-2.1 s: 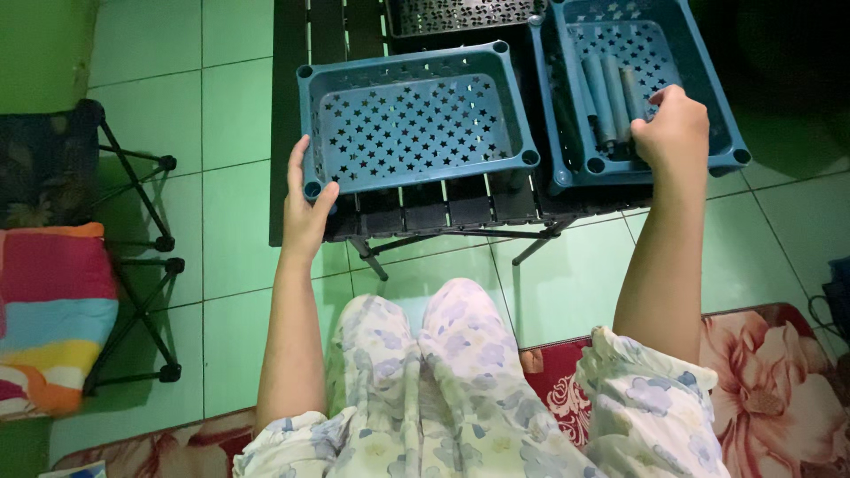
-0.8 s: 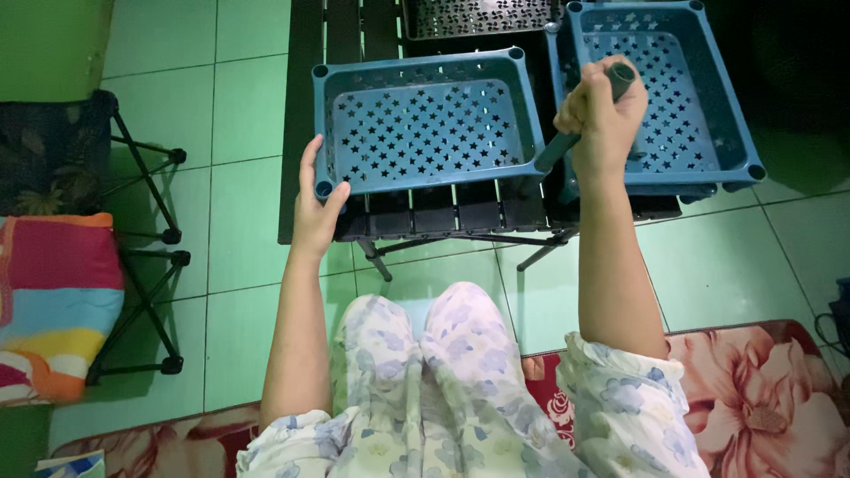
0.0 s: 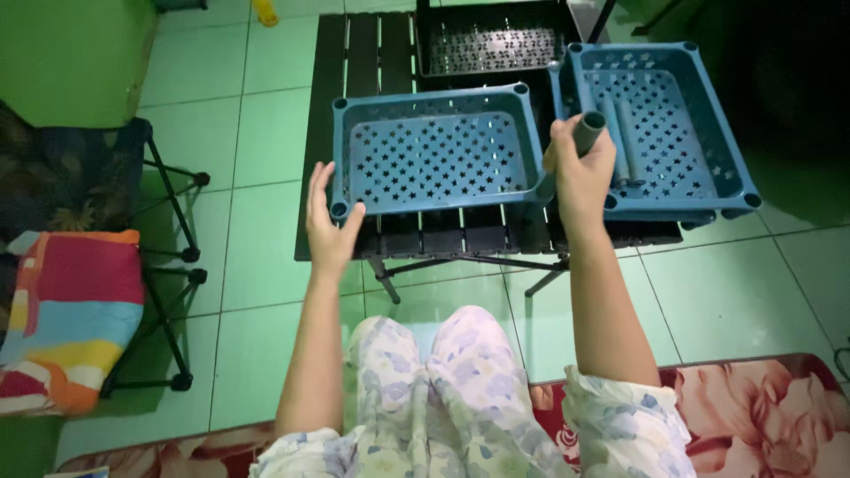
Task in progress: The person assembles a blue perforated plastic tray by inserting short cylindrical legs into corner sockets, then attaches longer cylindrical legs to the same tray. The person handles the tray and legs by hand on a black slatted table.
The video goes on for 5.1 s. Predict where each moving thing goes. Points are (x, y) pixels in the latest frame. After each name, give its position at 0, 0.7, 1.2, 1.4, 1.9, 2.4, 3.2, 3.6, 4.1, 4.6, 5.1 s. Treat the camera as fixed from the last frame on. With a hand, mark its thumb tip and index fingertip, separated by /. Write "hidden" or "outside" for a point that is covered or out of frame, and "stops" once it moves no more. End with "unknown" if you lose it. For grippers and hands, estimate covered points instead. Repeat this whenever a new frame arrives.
blue plastic tube leg: (567, 157) (576, 157) (570, 148) (565, 147) (569, 149) (568, 144) (573, 156) (569, 156) (565, 152) (551, 142) (577, 177)
blue plastic tube leg: (630, 141) (630, 141) (630, 141) (630, 141) (630, 141) (630, 141) (630, 141) (630, 141) (630, 141) (630, 141) (628, 123)
left hand: (360, 204)/(335, 164) (428, 202)/(415, 190) (426, 205)/(413, 196) (422, 203)/(410, 193) (423, 203)/(411, 190) (424, 198)/(412, 187) (425, 202)/(415, 189) (425, 199)/(412, 187) (422, 200)/(410, 188) (414, 199)/(403, 185) (410, 196)/(397, 185)
right hand: (559, 123)/(565, 136) (553, 134)/(556, 161) (544, 138)/(557, 162) (539, 137)/(549, 150) (542, 136)/(558, 165) (538, 138)/(556, 162) (549, 136)/(556, 162) (544, 145)/(556, 169) (538, 144)/(553, 166) (560, 123)/(562, 118) (633, 146)/(646, 134)

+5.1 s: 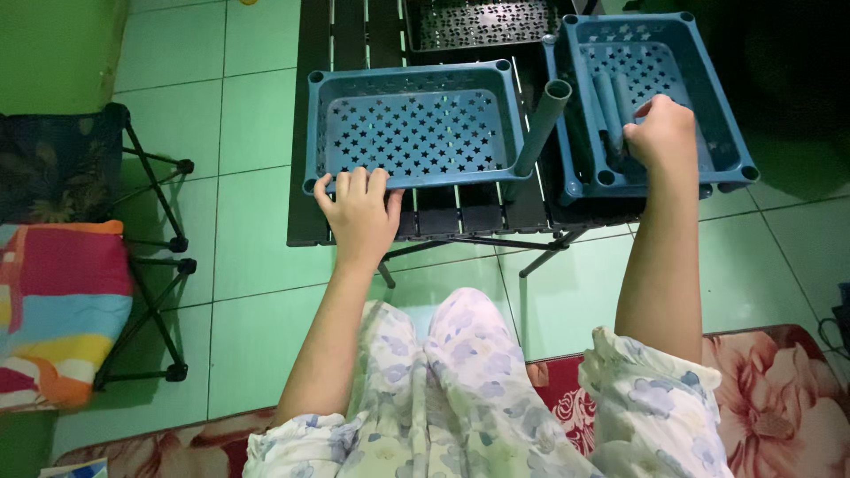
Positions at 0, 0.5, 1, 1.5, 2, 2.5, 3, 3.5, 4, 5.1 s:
blue perforated plastic tray: (414, 129) (447, 149) (447, 149) (443, 154) (441, 147) (442, 147) (446, 149) (449, 153) (448, 148) (451, 160)
blue plastic tube leg: (541, 130) (541, 130) (541, 130) (541, 130) (541, 130) (541, 130) (541, 130) (541, 130) (541, 130) (554, 207)
blue plastic tube leg: (626, 106) (745, 142) (262, 166) (294, 170) (292, 162) (300, 156) (305, 166) (311, 164) (311, 159) (321, 149)
left hand: (397, 189)/(384, 178) (432, 200)/(413, 159) (309, 152)/(308, 140) (324, 154)/(325, 154) (334, 143)/(331, 159) (343, 147)/(335, 164) (331, 152)/(329, 148) (337, 119)/(335, 142) (336, 131)/(337, 153) (491, 254)/(437, 198)
right hand: (631, 130)/(644, 116) (711, 155)/(743, 112) (422, 209)/(436, 170) (430, 207)/(447, 196) (428, 206)/(445, 190) (427, 205)/(444, 189) (433, 203)/(448, 190) (434, 209)/(451, 195) (436, 207)/(452, 191) (574, 219)/(582, 198)

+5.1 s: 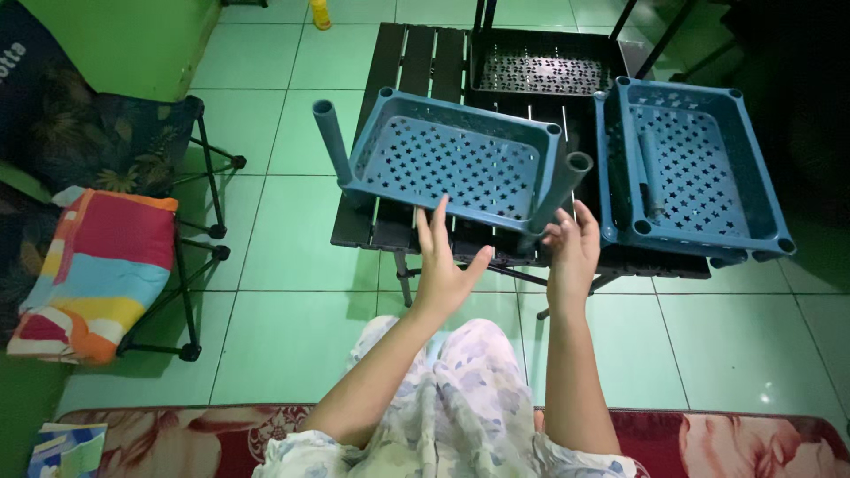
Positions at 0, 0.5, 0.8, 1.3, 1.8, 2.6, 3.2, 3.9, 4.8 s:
blue perforated plastic tray: (452, 162) (442, 157) (445, 155) (479, 190) (477, 164) (446, 153) (448, 159) (449, 155) (456, 164)
blue plastic tube leg: (556, 197) (444, 224) (401, 231) (355, 180) (370, 80) (339, 67) stops
blue plastic tube leg: (333, 143) (320, 108) (352, 53) (511, 60) (573, 72) (542, 65) stops
blue plastic tube leg: (652, 171) (652, 171) (652, 171) (652, 171) (652, 171) (652, 171) (665, 118) (609, 158) (589, 176)
left hand: (491, 250)/(440, 195) (471, 237)/(435, 217) (427, 241)/(402, 209) (384, 209)/(371, 166) (397, 213)/(376, 179) (377, 213)/(349, 170) (373, 216)/(349, 171) (372, 212)/(348, 165) (378, 214)/(358, 169)
right hand: (568, 220)/(575, 201) (528, 217)/(522, 204) (581, 194)/(574, 186) (528, 210)/(525, 204) (495, 207)/(507, 202) (629, 163)/(642, 146) (657, 153)/(666, 138) (602, 147)/(601, 151) (565, 174)/(574, 174)

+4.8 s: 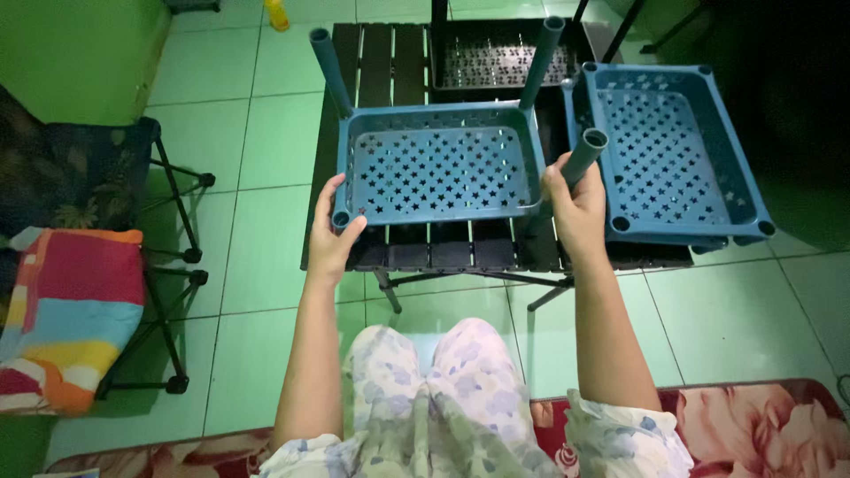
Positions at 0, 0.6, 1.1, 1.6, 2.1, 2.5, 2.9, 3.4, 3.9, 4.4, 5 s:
blue perforated plastic tray: (440, 167) (434, 156) (432, 156) (422, 157) (421, 153) (421, 157) (419, 161) (419, 169) (419, 168) (433, 179) (438, 164)
blue plastic tube leg: (571, 171) (566, 155) (559, 152) (546, 159) (550, 156) (546, 160) (553, 170) stops
blue plastic tube leg: hidden hidden hidden hidden hidden hidden hidden (577, 158) (605, 106) (386, 229) (308, 169)
left hand: (365, 221)/(342, 177) (362, 219)/(338, 175) (362, 218)/(338, 175) (350, 213)/(326, 171) (348, 211)/(321, 168) (349, 214)/(322, 171) (348, 216)/(319, 175) (348, 222)/(320, 180) (350, 225)/(319, 181) (391, 235)/(365, 214) (299, 163)/(320, 166)
right hand: (548, 170)/(556, 170) (548, 156)/(552, 182) (544, 157)/(554, 184) (541, 163)/(546, 144) (529, 143)/(534, 166) (530, 141)/(533, 159) (595, 129)/(606, 121) (567, 151)/(594, 136) (621, 126)/(630, 108) (408, 253)/(399, 225) (426, 209)/(442, 202)

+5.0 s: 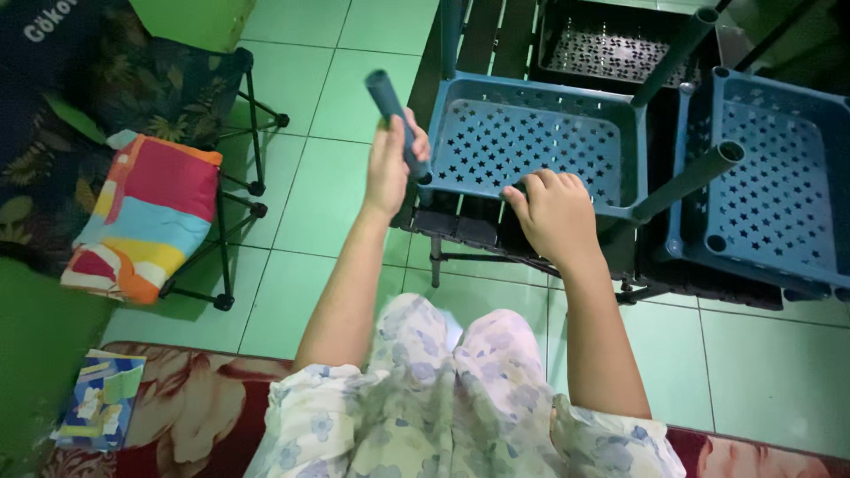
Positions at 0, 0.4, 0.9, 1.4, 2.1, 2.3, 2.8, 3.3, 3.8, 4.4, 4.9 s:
blue plastic tube leg: (398, 125) (422, 132) (430, 127) (430, 126) (425, 134) (425, 138) (430, 135) (426, 137) (430, 136) (436, 136) (426, 131)
left hand: (392, 116)/(410, 125) (418, 140)/(429, 147) (425, 137)/(436, 144) (454, 133)/(421, 106) (439, 140)/(427, 149) (439, 143)/(426, 150) (444, 122)/(435, 135) (437, 127)/(427, 149) (440, 132)/(428, 146) (448, 126)/(436, 134) (438, 129)/(431, 149)
right hand: (505, 191)/(524, 188) (504, 190)/(523, 187) (504, 188)/(525, 185) (502, 190)/(522, 186) (503, 196)/(520, 189) (501, 197)/(519, 192) (504, 194)/(524, 194) (500, 197)/(518, 195) (501, 195)/(520, 194) (672, 143)/(682, 154) (681, 147)/(672, 178)

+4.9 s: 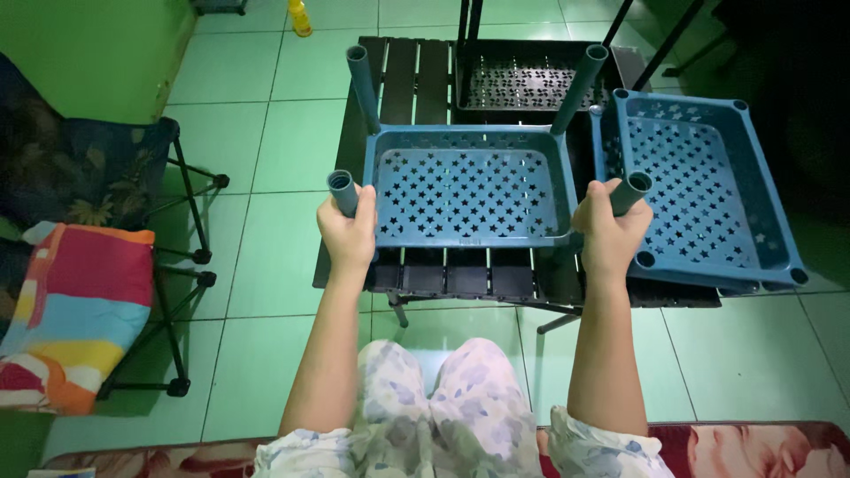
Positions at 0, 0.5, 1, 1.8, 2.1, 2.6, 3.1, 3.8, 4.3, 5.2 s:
blue perforated plastic tray: (466, 187) (461, 186) (459, 186) (476, 210) (464, 162) (460, 143) (516, 149) (577, 23) stops
blue plastic tube leg: (612, 208) (606, 200) (604, 201) (722, 118) stops
blue plastic tube leg: (351, 207) (351, 200) (345, 208) (395, 166) stops
left hand: (370, 188)/(366, 209) (371, 190)/(366, 213) (365, 185)/(363, 205) (393, 257)/(372, 221) (386, 209)/(359, 176) (384, 191)/(356, 162) (414, 240)/(385, 198) (394, 344)/(298, 275) (415, 151)/(322, 38) (362, 143)/(269, 87)
right hand: (596, 182)/(594, 211) (587, 184)/(589, 210) (582, 177)/(585, 199) (557, 254)/(586, 236) (540, 202)/(563, 189) (533, 179)/(554, 167) (596, 221)/(622, 196) (705, 247)/(710, 245) outside outside

